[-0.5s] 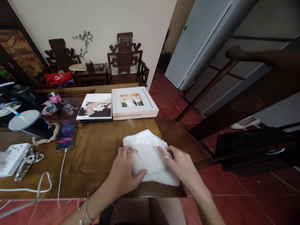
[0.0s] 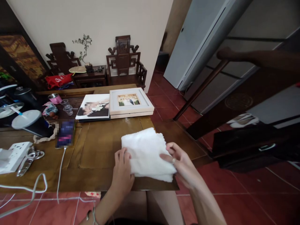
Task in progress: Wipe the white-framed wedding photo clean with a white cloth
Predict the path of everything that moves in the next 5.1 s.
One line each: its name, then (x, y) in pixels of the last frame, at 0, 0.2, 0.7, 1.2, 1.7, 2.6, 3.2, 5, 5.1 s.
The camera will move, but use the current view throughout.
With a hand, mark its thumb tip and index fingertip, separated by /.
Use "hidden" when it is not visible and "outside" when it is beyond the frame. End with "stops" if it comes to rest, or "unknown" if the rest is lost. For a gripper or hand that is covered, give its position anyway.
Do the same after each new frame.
white cloth: (147, 154) (147, 158) (148, 159) (151, 163) (156, 158) (193, 139) (155, 145) hidden (202, 152)
white-framed wedding photo with golden backdrop: (128, 100) (128, 100) (128, 100) (128, 100) (128, 100) (129, 99) (129, 99) (124, 163) (123, 160)
left hand: (127, 173)/(134, 161) (125, 175)/(133, 165) (125, 177)/(133, 158) (139, 182)/(135, 155) (148, 157)/(145, 147) (117, 109)/(111, 109) (115, 102)/(110, 104) (96, 177)/(95, 175) (97, 175)/(95, 173)
right hand: (160, 153)/(165, 150) (159, 150)/(167, 135) (163, 157)/(167, 139) (166, 159)/(175, 142) (155, 177)/(154, 181) (190, 143)/(192, 139) (155, 161)/(153, 171) unknown

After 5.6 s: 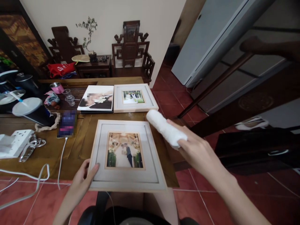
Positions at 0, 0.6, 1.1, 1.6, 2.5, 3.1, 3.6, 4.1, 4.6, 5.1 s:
white cloth: (166, 129) (153, 138) (150, 123) (125, 117) (155, 133) (130, 157) (145, 160) (161, 139) (151, 150) (142, 126)
white-framed wedding photo with golden backdrop: (125, 150) (124, 150) (122, 143) stops
left hand: (100, 164)/(98, 163) (98, 154)/(100, 138) (102, 142)/(107, 134) (102, 139)/(106, 132) (106, 143)/(110, 133) (103, 140)/(108, 131) (103, 140)/(108, 131) (105, 141)/(109, 132) stops
right hand: (180, 141)/(170, 142) (148, 155)/(144, 156) (154, 136)/(144, 136) (121, 130)/(117, 130) (152, 151)/(140, 148) (111, 176)/(110, 175) (119, 174)/(117, 173) (164, 148)/(150, 146) (142, 171)/(137, 169) (136, 137)/(129, 135)

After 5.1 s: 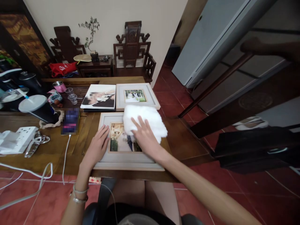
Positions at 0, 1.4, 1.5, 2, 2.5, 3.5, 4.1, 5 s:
white cloth: (144, 123) (136, 159) (132, 146) (124, 136) (152, 152) (117, 115) (157, 129) (162, 146)
left hand: (109, 139)/(112, 128) (108, 138)/(111, 128) (107, 138)/(110, 127) (104, 137)/(103, 123) (106, 137)/(110, 129) stops
right hand: (139, 134)/(131, 133) (133, 186)/(122, 186) (126, 163)/(119, 162) (107, 155)/(105, 153) (135, 167)/(128, 170) (113, 127)/(110, 128) (159, 147)/(149, 149) (152, 165)/(147, 164)

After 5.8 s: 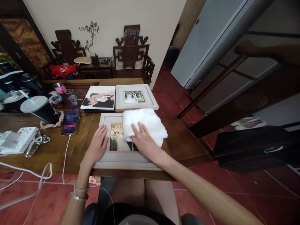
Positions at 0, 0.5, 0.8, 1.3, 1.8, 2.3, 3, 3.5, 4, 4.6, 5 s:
white cloth: (144, 126) (143, 133) (139, 117) (136, 145) (121, 128) (139, 150) (161, 130) (118, 114) (155, 120) (152, 119) (162, 151)
right hand: (135, 142)/(132, 141) (136, 147)/(129, 144) (132, 133)/(128, 131) (129, 161)/(124, 160) (109, 147)/(108, 147) (124, 171)/(119, 169) (159, 145)/(151, 149) (113, 125)/(112, 126) (155, 136)/(146, 136) (149, 132)/(141, 130) (160, 172)/(147, 171)

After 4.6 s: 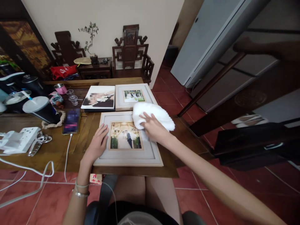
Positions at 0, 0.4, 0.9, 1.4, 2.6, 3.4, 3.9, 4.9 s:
white cloth: (152, 117) (162, 149) (129, 112) (123, 131) (155, 156) (150, 119) (141, 111) (161, 139)
left hand: (109, 136)/(112, 129) (109, 136)/(111, 127) (109, 135)/(107, 123) (102, 138)/(103, 122) (110, 135)/(112, 128) stops
right hand: (149, 130)/(141, 128) (160, 169)/(147, 168) (120, 124)/(116, 122) (114, 148)/(110, 145) (132, 170)/(127, 168) (140, 131)/(132, 130) (139, 122)/(133, 124) (157, 158)/(149, 156)

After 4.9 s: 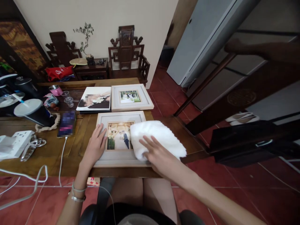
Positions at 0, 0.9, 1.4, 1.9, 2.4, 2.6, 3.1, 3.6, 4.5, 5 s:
white cloth: (156, 140) (159, 153) (144, 119) (144, 148) (136, 123) (143, 150) (128, 114) (131, 159) (145, 146) (137, 149)
right hand: (153, 159)/(144, 158) (157, 168)/(143, 166) (138, 133)/(133, 131) (138, 163)/(129, 159) (132, 139)/(126, 137) (138, 172)/(128, 170) (124, 127)/(120, 128) (130, 181)/(119, 181) (135, 167)/(127, 164) (126, 166)/(121, 164)

